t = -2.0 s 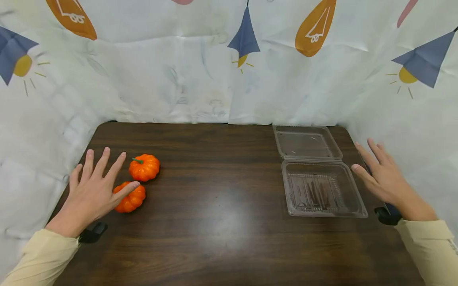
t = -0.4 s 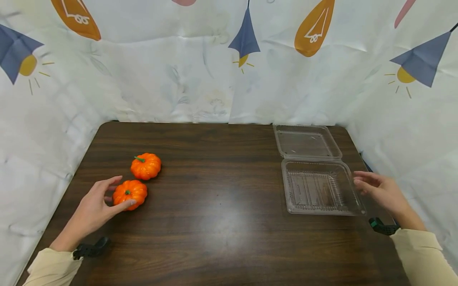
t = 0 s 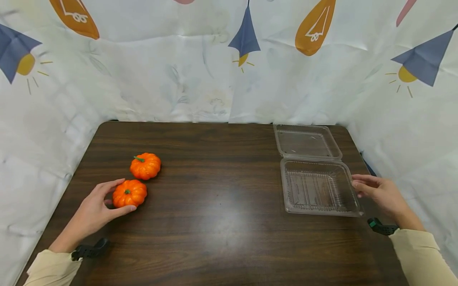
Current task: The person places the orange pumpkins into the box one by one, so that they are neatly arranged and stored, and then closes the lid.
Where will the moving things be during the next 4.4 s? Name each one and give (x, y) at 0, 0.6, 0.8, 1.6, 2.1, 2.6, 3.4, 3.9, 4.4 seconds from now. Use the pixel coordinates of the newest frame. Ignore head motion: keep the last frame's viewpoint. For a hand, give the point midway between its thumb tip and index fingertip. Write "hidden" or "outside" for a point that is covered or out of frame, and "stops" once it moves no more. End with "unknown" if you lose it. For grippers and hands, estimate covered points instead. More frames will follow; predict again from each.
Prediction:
small orange pumpkin: (130, 194) (131, 193) (133, 192) (139, 188) (147, 185) (158, 180) (188, 172) (205, 170) (223, 173)
clear plastic clamshell box: (315, 171) (314, 170) (313, 170) (300, 171) (288, 171) (277, 171) (258, 170) (247, 171) (241, 173)
left hand: (119, 195) (121, 194) (122, 193) (127, 189) (135, 186) (148, 180) (178, 172) (196, 171) (215, 174)
right hand: (349, 182) (346, 182) (346, 182) (331, 181) (319, 181) (308, 180) (287, 177) (276, 178) (270, 180)

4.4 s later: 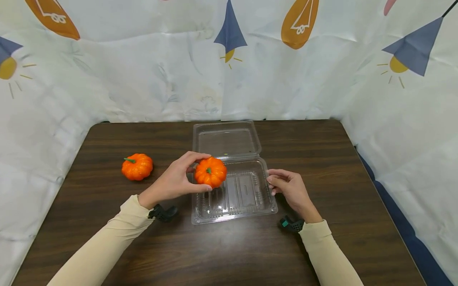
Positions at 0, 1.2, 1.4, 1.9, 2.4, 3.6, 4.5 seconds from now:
small orange pumpkin: (211, 172) (232, 175) (234, 176) (239, 178) (242, 181) (247, 185) (247, 187)
left hand: (203, 174) (227, 177) (229, 177) (235, 180) (239, 181) (243, 186) (239, 182)

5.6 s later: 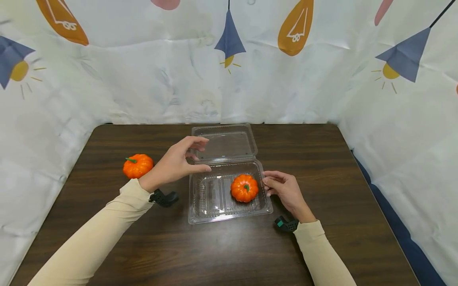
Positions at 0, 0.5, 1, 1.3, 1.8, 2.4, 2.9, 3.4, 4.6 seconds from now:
left hand: (202, 156) (177, 152) (150, 150) (133, 150) (122, 154) (119, 159) (121, 163) stops

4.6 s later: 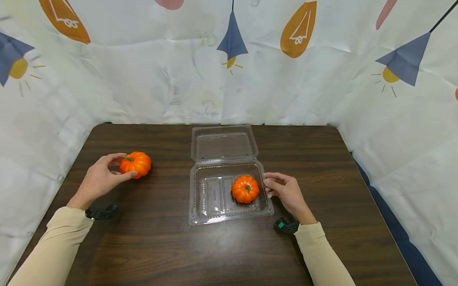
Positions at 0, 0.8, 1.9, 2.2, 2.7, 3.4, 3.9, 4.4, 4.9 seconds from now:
small orange pumpkin: (136, 164) (141, 161) (167, 162) (174, 164) (188, 167) (200, 171) (209, 175) (215, 180) (217, 183)
left hand: (121, 165) (125, 162) (152, 163) (159, 165) (175, 168) (188, 172) (198, 175) (205, 179) (207, 182)

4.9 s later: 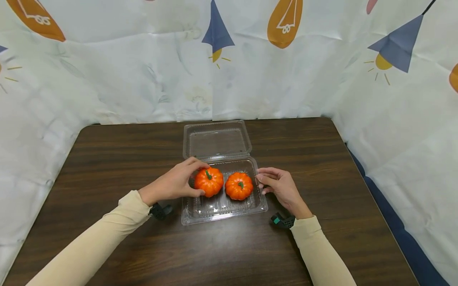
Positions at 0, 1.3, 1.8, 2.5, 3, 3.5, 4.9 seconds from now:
left hand: (198, 182) (200, 182) (192, 167) (170, 142) (174, 144) (177, 145) (178, 142)

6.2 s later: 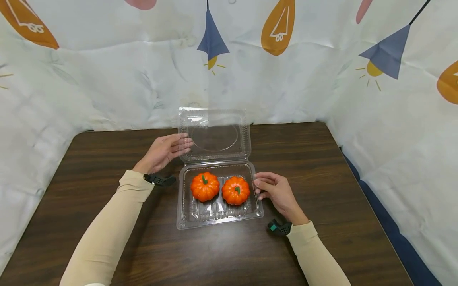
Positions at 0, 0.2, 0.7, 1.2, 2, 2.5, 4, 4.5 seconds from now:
clear plastic clamshell box: (218, 171) (218, 170) (218, 169) (217, 169) (217, 172) (217, 175) (218, 184) (218, 185)
left hand: (176, 136) (177, 134) (177, 131) (174, 128) (168, 126) (170, 137) (176, 169) (177, 177)

